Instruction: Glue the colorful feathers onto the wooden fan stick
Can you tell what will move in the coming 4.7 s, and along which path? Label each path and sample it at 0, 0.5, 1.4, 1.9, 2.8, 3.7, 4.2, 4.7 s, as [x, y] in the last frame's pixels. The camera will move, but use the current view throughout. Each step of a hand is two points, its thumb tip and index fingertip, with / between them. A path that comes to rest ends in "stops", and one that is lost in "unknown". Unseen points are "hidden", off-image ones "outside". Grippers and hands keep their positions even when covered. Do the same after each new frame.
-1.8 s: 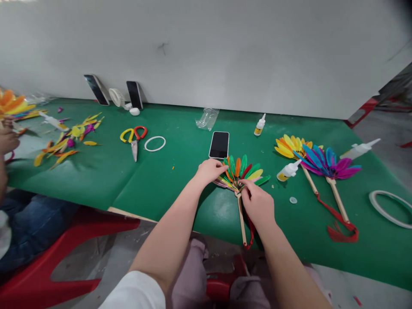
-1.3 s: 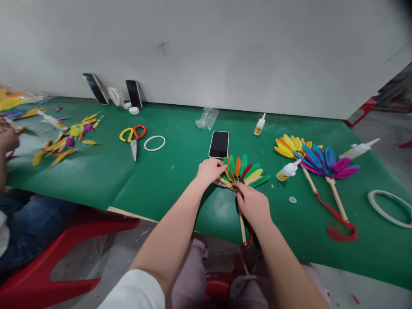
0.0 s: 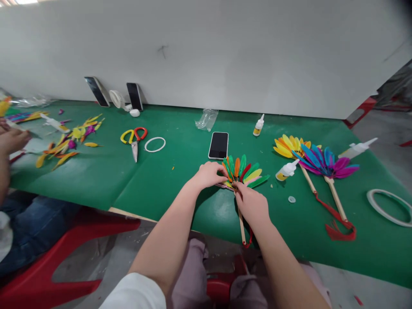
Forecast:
left hand: [226, 179]/[226, 178] [221, 177]/[220, 177] [222, 174]/[219, 174] [224, 170]/[220, 172] [224, 169]/[223, 170] [222, 164]/[223, 157] stops

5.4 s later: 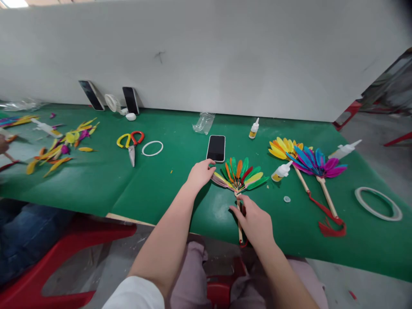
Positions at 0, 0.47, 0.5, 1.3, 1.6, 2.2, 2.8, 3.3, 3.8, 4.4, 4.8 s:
left hand: [215, 168]/[216, 165] [219, 172]/[218, 167] [219, 173]/[219, 168] [220, 177]/[221, 169] [221, 175]/[223, 165] [220, 171]/[224, 163] [220, 170]/[223, 163] [220, 167]/[223, 163] [214, 168]/[213, 165] [217, 173]/[219, 166] [218, 173]/[220, 166]
right hand: [235, 206]/[237, 202] [239, 207]/[235, 199] [240, 208]/[235, 200] [238, 196]/[234, 192] [238, 195]/[234, 191] [238, 195]/[234, 190] [237, 194]/[234, 190] [237, 194]/[234, 190] [242, 192]/[237, 187] [240, 196]/[234, 191] [239, 197]/[234, 195]

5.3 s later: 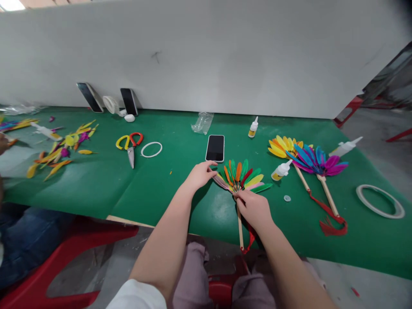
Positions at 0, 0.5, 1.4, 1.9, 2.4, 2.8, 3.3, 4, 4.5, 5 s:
left hand: [217, 172]/[218, 166] [214, 165]/[216, 163] [240, 206]/[240, 194] [241, 206]/[239, 193] [239, 203]/[238, 192] [234, 202]/[234, 190] [234, 202]/[236, 190] [233, 198]/[234, 188] [233, 197]/[234, 193] [234, 199]/[234, 193]
right hand: [239, 197]/[234, 197] [258, 186]/[253, 183] [248, 199]/[244, 199] [248, 198]/[243, 197] [248, 197]/[244, 197] [248, 201]/[239, 195] [248, 201]/[238, 194] [243, 201]/[234, 194] stops

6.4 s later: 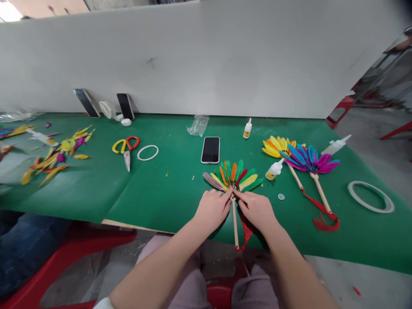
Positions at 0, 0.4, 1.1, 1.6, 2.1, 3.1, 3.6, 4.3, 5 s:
multicolored feather fan with wooden handle: [232, 186] [233, 187] [233, 188] [233, 188] [233, 188] [240, 163] [227, 168] [238, 177] [239, 177]
left hand: [231, 201]/[233, 190] [232, 200]/[233, 191] [228, 198]/[232, 194] [226, 194]/[228, 189] [225, 193]/[227, 188] [187, 173]/[179, 167] [227, 189]/[236, 186] [236, 196]/[240, 198] [237, 197]/[241, 198]
right hand: [241, 199]/[233, 191] [240, 200]/[232, 192] [241, 201]/[233, 197] [240, 201]/[233, 196] [245, 196]/[236, 190] [240, 189]/[236, 191] [229, 192]/[225, 200] [246, 183]/[246, 185] [247, 184]/[246, 187]

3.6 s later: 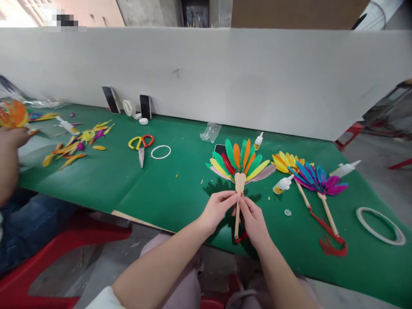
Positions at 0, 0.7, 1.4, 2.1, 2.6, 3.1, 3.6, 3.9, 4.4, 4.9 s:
multicolored feather fan with wooden handle: [240, 176] [249, 186] [250, 186] [236, 171] [222, 176] [220, 179] [228, 174] [224, 176] [224, 177] [227, 176]
left hand: [240, 196]/[247, 195] [246, 204]/[249, 206] [247, 205]/[250, 207] [235, 189]/[237, 186] [197, 166]/[191, 158] [201, 168]/[190, 158] [198, 166]/[192, 158] [204, 169]/[193, 159] [205, 169]/[191, 158] [201, 167]/[190, 158]
right hand: [240, 200]/[234, 207] [257, 193]/[256, 195] [258, 194]/[256, 197] [233, 203]/[230, 203] [227, 208]/[225, 209] [225, 211]/[222, 212] [230, 206]/[227, 207] stops

